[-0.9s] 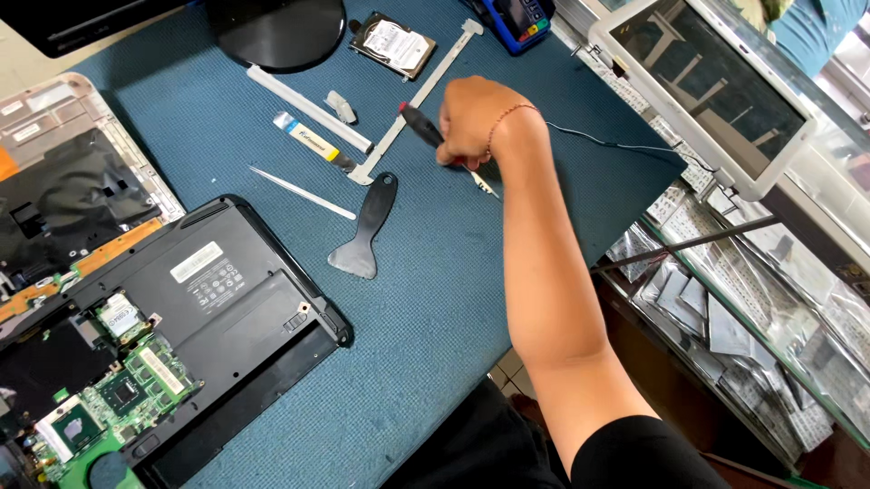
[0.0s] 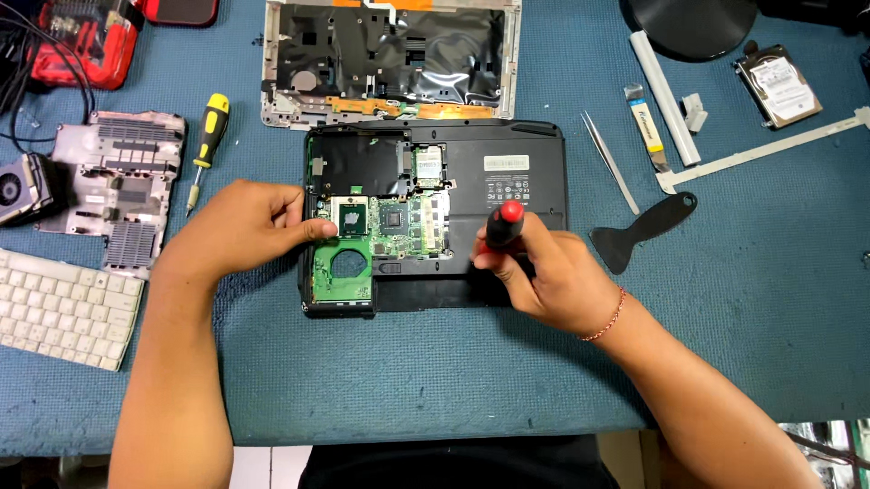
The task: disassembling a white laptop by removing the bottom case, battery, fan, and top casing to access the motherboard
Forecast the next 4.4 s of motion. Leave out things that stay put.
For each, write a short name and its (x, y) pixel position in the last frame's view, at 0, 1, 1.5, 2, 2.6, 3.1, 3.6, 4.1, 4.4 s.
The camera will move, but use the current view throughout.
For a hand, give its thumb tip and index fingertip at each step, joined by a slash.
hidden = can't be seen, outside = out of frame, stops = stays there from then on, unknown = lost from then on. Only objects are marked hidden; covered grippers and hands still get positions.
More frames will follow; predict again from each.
black screwdriver with red cap: (502, 228) (496, 275) (506, 260) (481, 271) (503, 247) (503, 247) (496, 266) (511, 261) (498, 235)
left hand: (330, 232)/(286, 238) (494, 257)/(530, 261) (587, 306)/(502, 251) (484, 266)/(538, 282) (506, 254)/(514, 246) (528, 234)/(479, 255) (504, 268)/(534, 285) (533, 254)/(492, 270) (542, 247)/(490, 236)
right hand: (478, 255)/(483, 241) (517, 272)/(507, 283) (518, 275)/(520, 287) (481, 274)/(489, 261) (503, 258)/(520, 277) (469, 278)/(496, 256) (492, 257)/(490, 257) (465, 289)/(486, 262) (490, 255)/(497, 260)

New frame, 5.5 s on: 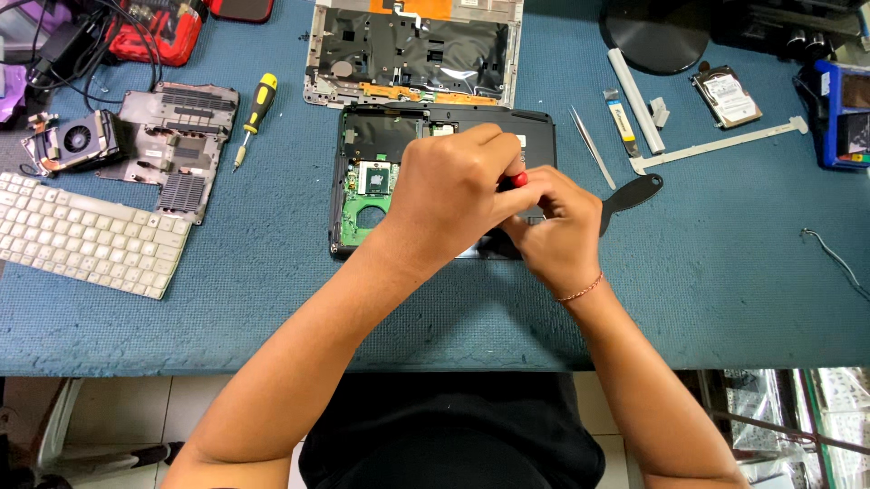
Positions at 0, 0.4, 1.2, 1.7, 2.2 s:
left hand: (535, 171)/(502, 182) (551, 172)/(513, 167) (534, 169)/(521, 180) (534, 182)/(543, 172) (541, 179)/(513, 182)
right hand: (489, 198)/(511, 198) (505, 207)/(499, 207) (497, 206)/(515, 203) (518, 209)/(525, 226) (497, 215)/(497, 208)

